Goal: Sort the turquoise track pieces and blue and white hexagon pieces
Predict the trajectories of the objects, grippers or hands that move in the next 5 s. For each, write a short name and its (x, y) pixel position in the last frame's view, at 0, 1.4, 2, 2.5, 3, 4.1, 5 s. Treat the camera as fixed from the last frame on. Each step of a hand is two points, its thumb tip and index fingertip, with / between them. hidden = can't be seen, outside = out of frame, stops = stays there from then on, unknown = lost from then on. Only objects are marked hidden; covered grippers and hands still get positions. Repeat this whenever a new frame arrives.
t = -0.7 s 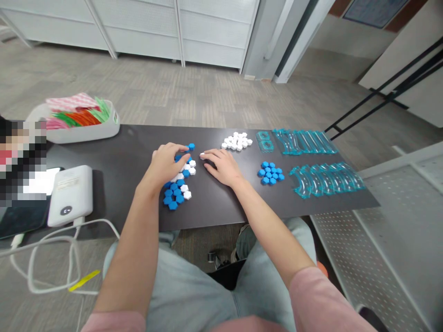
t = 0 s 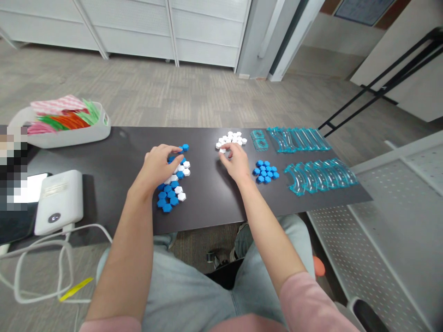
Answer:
blue hexagon piece: (185, 147) (193, 153) (274, 182) (275, 181) (275, 181) hidden hidden
blue hexagon piece: hidden hidden hidden hidden (223, 179) (270, 185) hidden
blue hexagon piece: hidden hidden hidden hidden (182, 223) (181, 221) (232, 204)
left hand: (182, 156)/(182, 152) (179, 151)/(181, 148) (185, 151)/(186, 150) (183, 152)/(186, 147) (213, 163)/(215, 159) (178, 218)/(173, 182) (231, 205)/(229, 200)
right hand: (221, 153)/(219, 150) (192, 155)/(187, 154) (271, 186)/(271, 181) (276, 185)/(278, 179) (275, 185)/(277, 179) (272, 187)/(274, 186) (258, 215)/(256, 210)

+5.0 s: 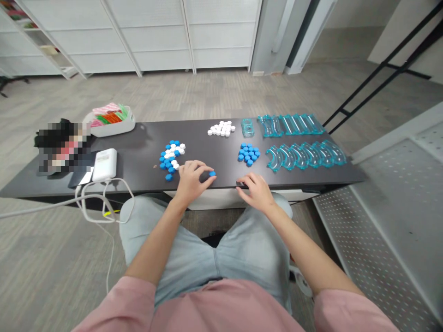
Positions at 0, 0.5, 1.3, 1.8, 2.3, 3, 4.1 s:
blue hexagon piece: (213, 173) (242, 162) hidden hidden hidden hidden hidden
blue hexagon piece: (168, 176) (168, 176) (222, 172) (242, 163) hidden hidden hidden
blue hexagon piece: (171, 170) (171, 170) (171, 170) (171, 170) (172, 169) (233, 165) (240, 160)
white hexagon piece: (176, 166) (176, 166) (176, 166) (176, 166) (176, 166) (176, 166) (207, 160)
left hand: (212, 175)/(212, 172) (228, 167)/(227, 159) (222, 176)/(223, 172) (235, 169)/(235, 159) (173, 174)/(168, 167) (231, 169)/(233, 163) (205, 164)/(206, 162)

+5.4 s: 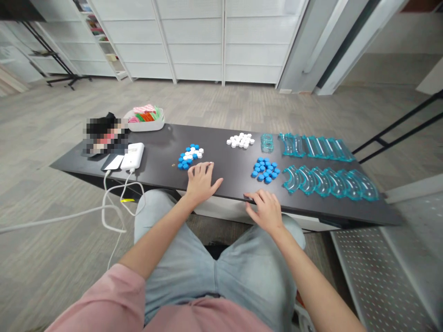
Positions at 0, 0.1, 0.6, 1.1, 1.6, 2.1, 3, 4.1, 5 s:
blue hexagon piece: (186, 166) (186, 166) (186, 166) (185, 165) (201, 172) (251, 179) hidden hidden hidden
blue hexagon piece: hidden hidden hidden hidden hidden (182, 166) (181, 166) (258, 173) hidden
blue hexagon piece: hidden hidden hidden hidden hidden (186, 163) (186, 163) (186, 163) (195, 170)
left hand: (220, 178)/(214, 164) (232, 179)/(227, 162) (244, 162)/(236, 143) (187, 167)/(183, 161) (199, 173)/(201, 171) (243, 182)/(252, 181) (182, 168)/(180, 164) (254, 178)/(254, 173) (196, 171)/(195, 168)

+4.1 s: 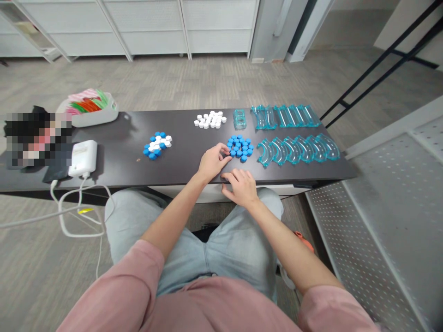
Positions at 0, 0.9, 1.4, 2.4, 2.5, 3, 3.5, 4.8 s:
blue hexagon piece: (152, 156) (164, 161) (229, 158) hidden hidden hidden hidden hidden
blue hexagon piece: hidden hidden (158, 152) (160, 152) (161, 154) (212, 152) (228, 147) hidden
blue hexagon piece: hidden hidden (146, 152) (146, 152) (146, 152) (146, 152) (146, 152) (223, 164)
left hand: (229, 159)/(228, 153) (166, 163)/(165, 159) (227, 162)/(232, 158) (161, 157)/(159, 152) (162, 158)/(161, 154) (210, 156)/(214, 152) (217, 150)/(222, 139) (222, 167)/(226, 163)

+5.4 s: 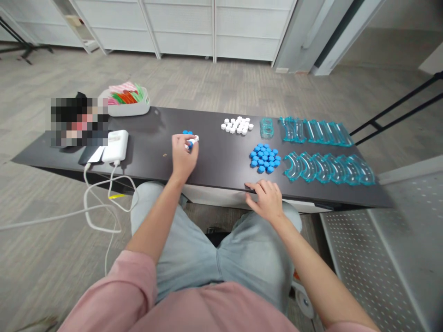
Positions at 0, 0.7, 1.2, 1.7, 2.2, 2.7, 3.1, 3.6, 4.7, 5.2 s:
white hexagon piece: hidden (185, 128) (185, 128) (192, 120) (207, 118) (221, 121) hidden hidden hidden hidden
white hexagon piece: hidden (197, 140) (197, 140) (197, 140) (197, 140) (197, 140) (197, 138) (224, 136) hidden hidden
white hexagon piece: hidden hidden (192, 141) (192, 141) (192, 141) (192, 141) (192, 141) (192, 141) (218, 139) (229, 128)
white hexagon piece: hidden hidden hidden hidden hidden hidden (189, 143) (189, 143) (197, 142) (200, 143)
left hand: (195, 144)/(196, 139) (187, 133)/(188, 135) (189, 134)/(188, 134) (187, 132)/(187, 131) (186, 132)/(186, 131) (186, 131)/(185, 131) (188, 133)/(189, 135) (190, 136)/(188, 134) (197, 138)/(194, 133) (200, 138)/(196, 133)
right hand: (248, 192)/(245, 184) (199, 158)/(199, 144) (205, 150)/(208, 141) (203, 129)/(202, 127) (218, 130)/(218, 128) (227, 131)/(227, 131) (198, 142)/(196, 136) (222, 138)/(223, 135) (218, 139)/(220, 139) (227, 129)/(229, 128)

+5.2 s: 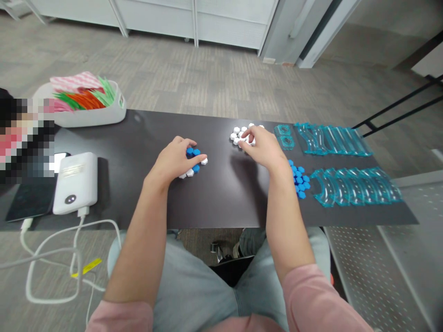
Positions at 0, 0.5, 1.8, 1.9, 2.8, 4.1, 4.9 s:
white hexagon piece: (204, 160) (249, 148) stops
blue hexagon piece: (197, 152) (197, 152) (206, 155) (211, 158) (284, 196) hidden hidden
blue hexagon piece: (190, 150) (190, 150) (198, 152) (202, 153) (273, 181) hidden hidden
blue hexagon piece: (196, 168) (196, 168) (196, 168) (196, 168) (196, 168) (249, 182) (272, 184)
blue hexagon piece: (176, 169) (176, 169) (176, 169) (176, 169) (176, 169) (174, 183) (232, 184)
left hand: (205, 155)/(196, 147) (193, 152)/(189, 145) (198, 155)/(197, 153) (201, 156)/(200, 153) (272, 185)/(273, 180) (178, 180)/(171, 162) (191, 166)/(184, 156)
right hand: (239, 142)/(241, 140) (218, 156)/(216, 156) (205, 157)/(202, 154) (212, 158)/(208, 157) (279, 210)/(275, 203) (241, 202)/(249, 180) (218, 207)/(225, 185)

